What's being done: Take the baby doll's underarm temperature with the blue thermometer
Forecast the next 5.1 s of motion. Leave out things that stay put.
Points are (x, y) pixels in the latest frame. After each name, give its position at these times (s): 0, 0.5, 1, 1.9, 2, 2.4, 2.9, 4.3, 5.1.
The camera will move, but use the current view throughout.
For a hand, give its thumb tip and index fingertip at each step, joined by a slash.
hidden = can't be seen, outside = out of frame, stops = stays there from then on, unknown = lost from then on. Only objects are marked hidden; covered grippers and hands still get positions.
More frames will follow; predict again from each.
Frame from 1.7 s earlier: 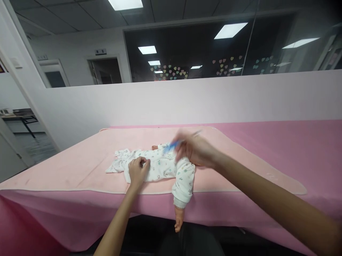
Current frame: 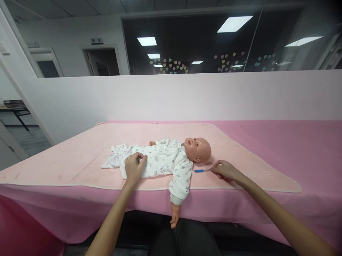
left hand: (146, 157)/(144, 160) (175, 149)/(175, 148) (179, 151)/(179, 152) (177, 149)/(178, 149) (177, 149)/(178, 149) (177, 149)/(178, 150) (176, 151)/(177, 150) (172, 151)/(174, 150) (167, 155)/(170, 155)
right hand: (210, 168)/(214, 169) (186, 149)/(181, 147) (183, 152)/(178, 147) (180, 151)/(177, 148) (179, 151)/(177, 148) (180, 151)/(177, 148) (180, 151)/(176, 149) (182, 152)/(181, 147) (184, 152)/(182, 147)

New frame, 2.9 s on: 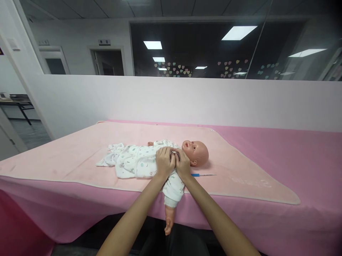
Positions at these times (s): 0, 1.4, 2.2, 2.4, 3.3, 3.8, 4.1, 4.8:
left hand: (172, 154)/(174, 152) (168, 153)/(171, 152) (163, 157)/(166, 157) stops
right hand: (177, 154)/(173, 151) (179, 154)/(178, 149) (181, 154)/(179, 149) (174, 159)/(170, 154) (171, 158)/(168, 158) stops

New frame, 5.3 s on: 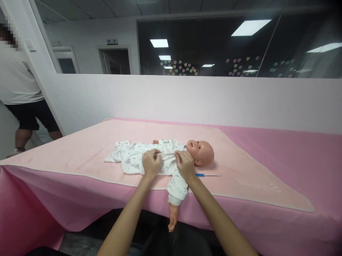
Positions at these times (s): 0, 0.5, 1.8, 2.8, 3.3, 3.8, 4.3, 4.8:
blue thermometer: (207, 175) (207, 175) (207, 175) (207, 175) (209, 175) (202, 149) hidden hidden
left hand: (158, 156)/(161, 155) (155, 158)/(158, 158) (154, 156)/(155, 153) (173, 151)/(174, 152) (175, 153)/(174, 154) (167, 131)/(163, 132) (175, 133)/(172, 133) (148, 137)/(153, 137)
right hand: (177, 155)/(174, 155) (176, 155)/(174, 154) (177, 155)/(174, 155) (212, 173)/(206, 171) (221, 177)/(216, 175) (215, 151)/(211, 154) (174, 135)/(175, 133) (180, 142)/(180, 145)

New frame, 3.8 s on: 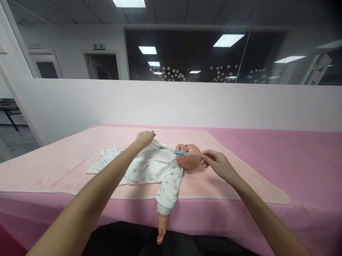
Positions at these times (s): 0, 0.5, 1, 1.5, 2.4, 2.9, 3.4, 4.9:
left hand: (156, 137)/(152, 138) (164, 139)/(161, 139) (136, 144)/(141, 144) (154, 144)/(154, 142) (156, 146)/(152, 151) stops
right hand: (201, 155)/(199, 158) (163, 141)/(164, 139) (169, 147)/(169, 151) (188, 146)/(186, 146) (199, 148)/(186, 149) (198, 148)/(187, 150) (203, 148)/(194, 150) (201, 148)/(192, 149)

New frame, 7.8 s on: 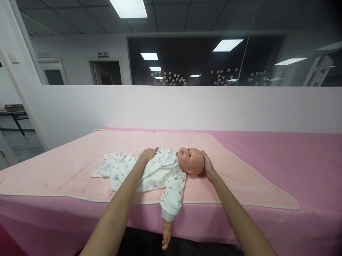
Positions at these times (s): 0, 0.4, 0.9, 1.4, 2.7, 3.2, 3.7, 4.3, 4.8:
right hand: (201, 150)/(192, 153) (204, 150)/(195, 152) (210, 150)/(202, 150) (203, 150)/(193, 153) (202, 150)/(193, 151) (203, 149)/(195, 150) (197, 147)/(191, 151) (199, 148)/(193, 149) (199, 147)/(194, 149)

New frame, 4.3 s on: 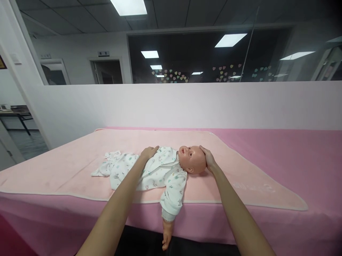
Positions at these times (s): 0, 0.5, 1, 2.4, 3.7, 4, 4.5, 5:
blue thermometer: hidden hidden hidden (166, 144) (204, 184) stops
left hand: (159, 147)/(156, 153) (159, 146)/(157, 152) (174, 161)/(173, 157) (175, 162)/(175, 159) (172, 156)/(174, 155) (172, 156)/(174, 155) (172, 157)/(173, 156) (172, 160)/(174, 157)
right hand: (200, 146)/(195, 148) (201, 146)/(196, 147) (199, 146)/(195, 150) (184, 141)/(180, 151) (213, 180)/(211, 175) (173, 163)/(168, 160) (173, 159)/(171, 157) (174, 159)/(172, 156)

